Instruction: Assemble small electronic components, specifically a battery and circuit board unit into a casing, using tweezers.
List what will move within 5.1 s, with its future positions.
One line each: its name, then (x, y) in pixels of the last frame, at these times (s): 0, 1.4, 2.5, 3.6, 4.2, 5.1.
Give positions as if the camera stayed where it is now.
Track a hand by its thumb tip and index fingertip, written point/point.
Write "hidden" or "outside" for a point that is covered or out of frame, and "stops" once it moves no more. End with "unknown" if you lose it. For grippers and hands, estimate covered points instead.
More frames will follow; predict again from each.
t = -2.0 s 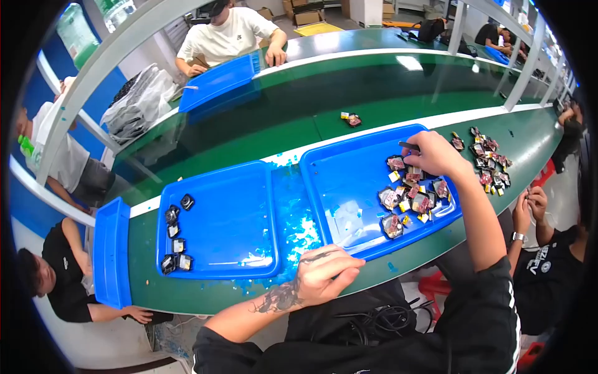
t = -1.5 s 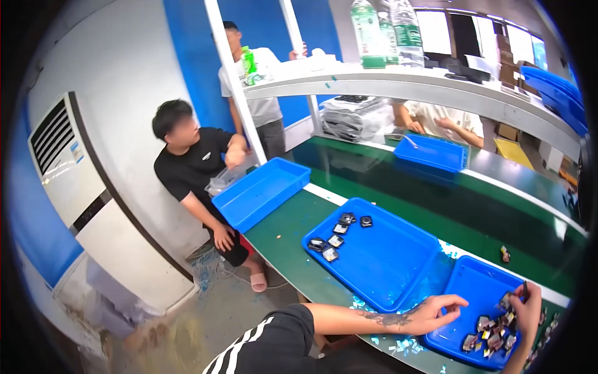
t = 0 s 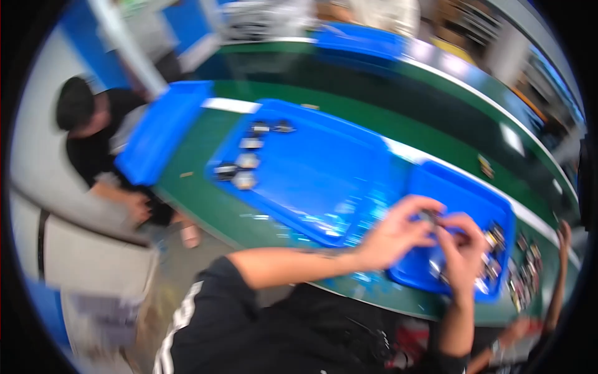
black tweezers: hidden hidden hidden hidden (469, 248) (460, 261)
black casing with red circuit board and battery: (433, 221) (451, 230) (443, 222) (431, 255) (424, 258) (421, 256)
left hand: (428, 224)/(438, 205) (439, 248)/(456, 216) (439, 236)/(442, 215) (434, 239)/(439, 238) (429, 256)/(434, 254) (431, 257)/(433, 254)
right hand: (440, 232)/(442, 226) (457, 222)/(461, 217) (464, 215)/(460, 225) (439, 249)/(446, 246) (445, 249)/(440, 250) (445, 261)/(445, 254)

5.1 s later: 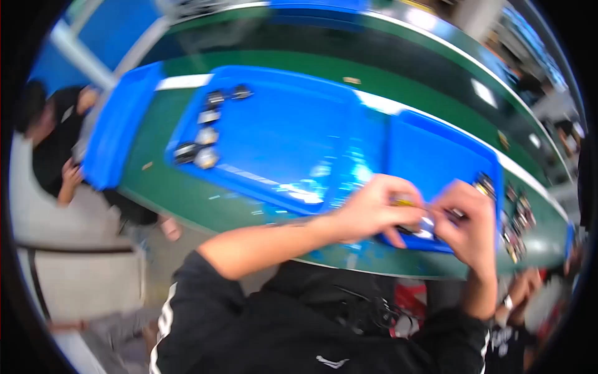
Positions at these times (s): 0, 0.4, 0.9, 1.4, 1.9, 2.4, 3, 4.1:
black tweezers: (455, 215) (454, 192) (437, 130) (413, 84) (412, 122) (387, 101) (399, 164) (354, 106)
black casing with red circuit board and battery: (411, 213) (406, 223) (402, 258) (402, 264) (406, 263) (407, 264) (404, 283) (410, 277)
left hand: (422, 213)/(424, 210) (414, 237)/(418, 232) (406, 278)/(410, 275) (407, 289)/(410, 285) (412, 287)/(413, 283) (412, 287)/(415, 282) (406, 304)/(407, 299) (409, 303)/(410, 297)
right hand: (438, 216)/(438, 209) (436, 206)/(431, 206) (424, 137)/(424, 134) (396, 103)/(400, 107) (410, 130)/(414, 129) (378, 112)/(383, 112) (399, 173)/(398, 166) (347, 125)/(360, 122)

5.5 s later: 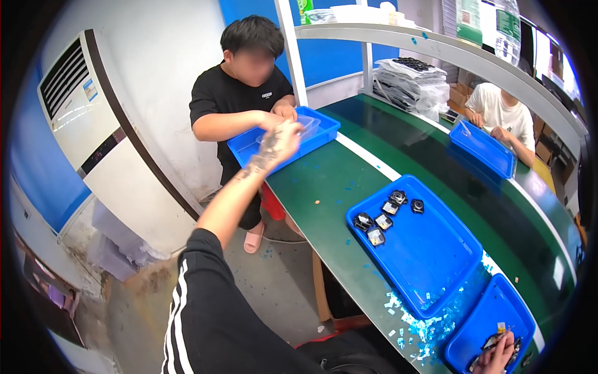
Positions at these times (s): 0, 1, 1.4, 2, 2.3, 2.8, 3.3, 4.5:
black tweezers: hidden hidden hidden (501, 347) (501, 320) (430, 243) (424, 234) (471, 245)
black casing with red circuit board and battery: (500, 337) (491, 369) (484, 353) (481, 342) (471, 316) (453, 314) stops
clear plastic bag of small black parts: hidden (282, 108) (430, 235) (454, 250) (454, 250) (432, 259) (428, 233) (442, 240)
left hand: (299, 137)/(307, 132) (269, 92)/(265, 91) (423, 205)/(433, 196) (445, 320)/(471, 305) (467, 331)/(476, 314) (454, 316)/(462, 307) (453, 319)/(462, 312) (452, 326)/(465, 307)
right hand: (505, 336)/(503, 337) outside/(499, 366) (493, 352)/(491, 351) (492, 339)/(489, 338) (487, 313)/(484, 313) (447, 260)/(444, 253) (435, 248)/(433, 244) (467, 251)/(470, 247)

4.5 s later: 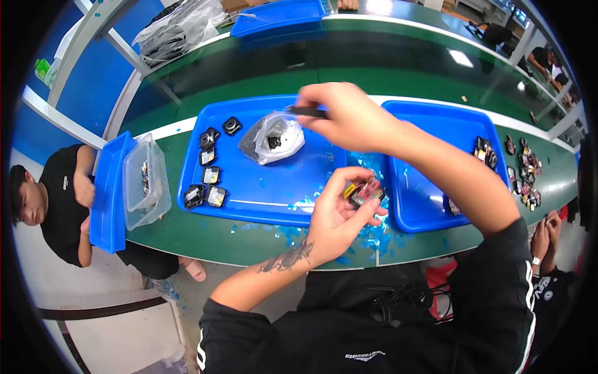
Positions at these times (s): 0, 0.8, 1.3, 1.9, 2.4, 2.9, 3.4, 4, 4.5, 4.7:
black tweezers: (308, 112) (450, 206) (452, 211) (456, 220) (463, 228) (458, 239) (454, 240) (458, 204) (449, 232) (467, 219)
black casing with red circuit board and battery: (363, 193) (400, 189) (407, 196) (408, 209) (408, 214) (408, 217) (413, 215) (415, 194) (414, 199) (415, 199)
left hand: (375, 204)/(370, 174) (408, 204)/(413, 193) (415, 209)/(417, 199) (413, 220)/(418, 212) (415, 228)/(417, 218) (417, 230)/(418, 222) (421, 227)/(423, 217) (416, 214)/(416, 180) (416, 215)/(425, 194) (416, 216)/(426, 194)
right hand: (308, 122)/(310, 116) (418, 201)/(416, 196) (426, 197)/(426, 194) (427, 209)/(427, 202) (427, 218)/(427, 210) (429, 223)/(431, 213) (435, 218)/(438, 208) (433, 201)/(437, 197) (440, 203)/(444, 192) (442, 205)/(443, 196)

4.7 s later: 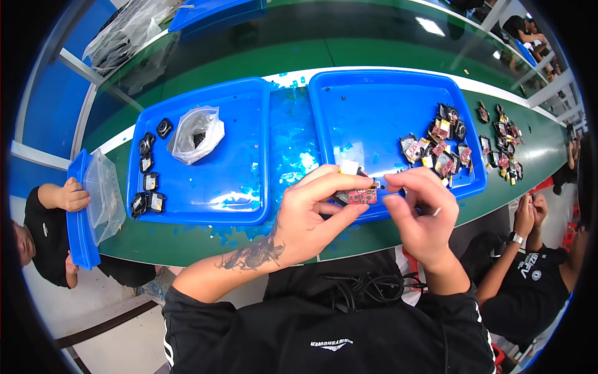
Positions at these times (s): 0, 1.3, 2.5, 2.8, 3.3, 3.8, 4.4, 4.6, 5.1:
black tweezers: (425, 210) (419, 188) (414, 182) (409, 174) (386, 187) (462, 193) (418, 193) (417, 196) (419, 175)
black casing with red circuit board and battery: (355, 188) (355, 189) (351, 181) (347, 174) (334, 159) (341, 169) (349, 185) (352, 186) (346, 176)
left hand: (357, 208)/(368, 181) (352, 205)/(358, 179) (352, 201)/(347, 148) (345, 199)/(323, 134) (329, 188)/(342, 166) (333, 185)/(344, 155) (343, 200)/(351, 168) (343, 203)/(354, 169) (347, 207)/(315, 125)
right hand: (391, 193)/(391, 182) (383, 200)/(378, 202) (373, 196)/(372, 192) (362, 184)/(363, 185) (342, 198)/(342, 197) (486, 189)/(435, 164) (407, 220)/(410, 181) (403, 219)/(405, 184) (437, 164)/(409, 163)

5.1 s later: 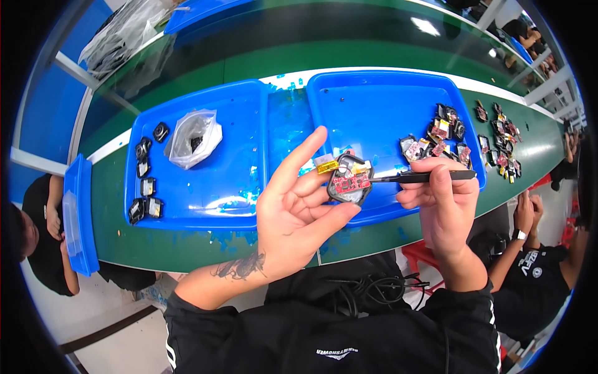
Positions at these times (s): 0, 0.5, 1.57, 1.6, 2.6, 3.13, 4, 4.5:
black tweezers: (422, 177) (417, 172) (415, 183) (415, 185) (411, 198) (409, 205) (404, 204) (404, 197)
black casing with red circuit board and battery: (349, 180) (350, 181) (341, 185) (341, 186) (333, 191) stops
left hand: (351, 210)/(317, 127) (349, 217)/(321, 126) (355, 222)/(310, 131) (355, 223)/(310, 132) (347, 220)/(296, 139) (345, 219)/(288, 135) (344, 221)/(293, 140) (342, 222)/(283, 139)
right hand: (439, 166)/(411, 165) (437, 158)/(406, 162) (424, 169)/(406, 173) (424, 172)/(407, 175) (396, 196)/(399, 189) (409, 199)/(403, 191) (407, 200)/(397, 190) (412, 188)/(398, 185)

